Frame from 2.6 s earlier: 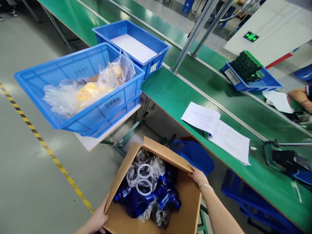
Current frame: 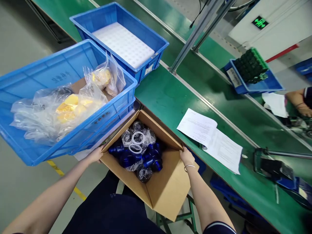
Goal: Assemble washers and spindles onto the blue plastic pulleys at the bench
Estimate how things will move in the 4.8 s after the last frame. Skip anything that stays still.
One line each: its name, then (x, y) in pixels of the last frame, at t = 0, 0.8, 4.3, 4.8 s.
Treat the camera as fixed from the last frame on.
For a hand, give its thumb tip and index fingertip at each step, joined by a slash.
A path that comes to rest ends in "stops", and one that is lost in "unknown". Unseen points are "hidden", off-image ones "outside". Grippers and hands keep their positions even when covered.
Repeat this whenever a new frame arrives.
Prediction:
open cardboard box of parts: (146, 162) (154, 166) (143, 168) (143, 168)
left hand: (102, 154)/(107, 144) (105, 166)/(108, 154) outside unknown

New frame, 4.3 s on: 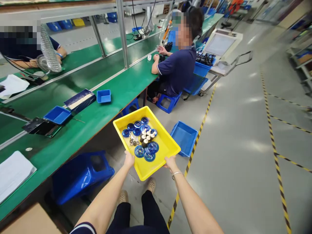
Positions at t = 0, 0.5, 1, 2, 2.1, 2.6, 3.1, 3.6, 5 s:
yellow tray of pulleys and spindles: (146, 142) hidden hidden (105, 128) stops

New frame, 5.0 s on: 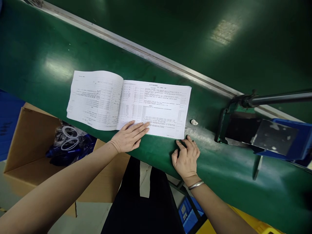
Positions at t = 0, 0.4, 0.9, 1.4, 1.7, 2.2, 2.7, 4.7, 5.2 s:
dark blue plastic threaded housing: hidden hidden hidden hidden hidden hidden hidden (75, 154) (75, 180)
right hand: (177, 150)/(177, 142) (177, 150)/(177, 142) (177, 150)/(177, 142) (177, 150)/(178, 142) (177, 150)/(177, 142) (178, 151)/(176, 143) (180, 170)/(184, 156) (159, 153)/(182, 146) (160, 155)/(180, 146)

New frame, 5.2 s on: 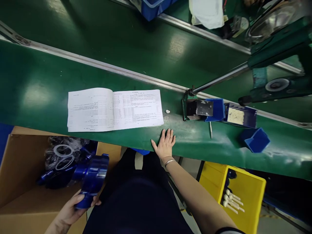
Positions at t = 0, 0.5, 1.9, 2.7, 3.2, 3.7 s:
dark blue plastic threaded housing: (92, 175) (122, 144) (128, 139) (126, 139) stops
left hand: (85, 192)/(94, 193) (122, 161)/(125, 158) (129, 150)/(132, 145) (128, 150)/(133, 146) (129, 150)/(134, 146) (128, 149)/(132, 138)
right hand: (152, 140)/(164, 130) (160, 128)/(161, 119) (161, 128)/(161, 126) stops

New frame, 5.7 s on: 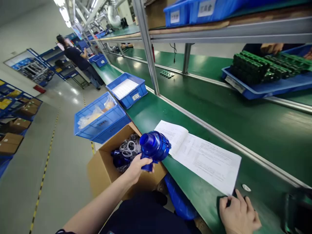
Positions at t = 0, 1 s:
left hand: (152, 160)/(153, 160) (112, 191)/(114, 182)
right hand: (225, 198)/(226, 198) (208, 206)/(213, 202)

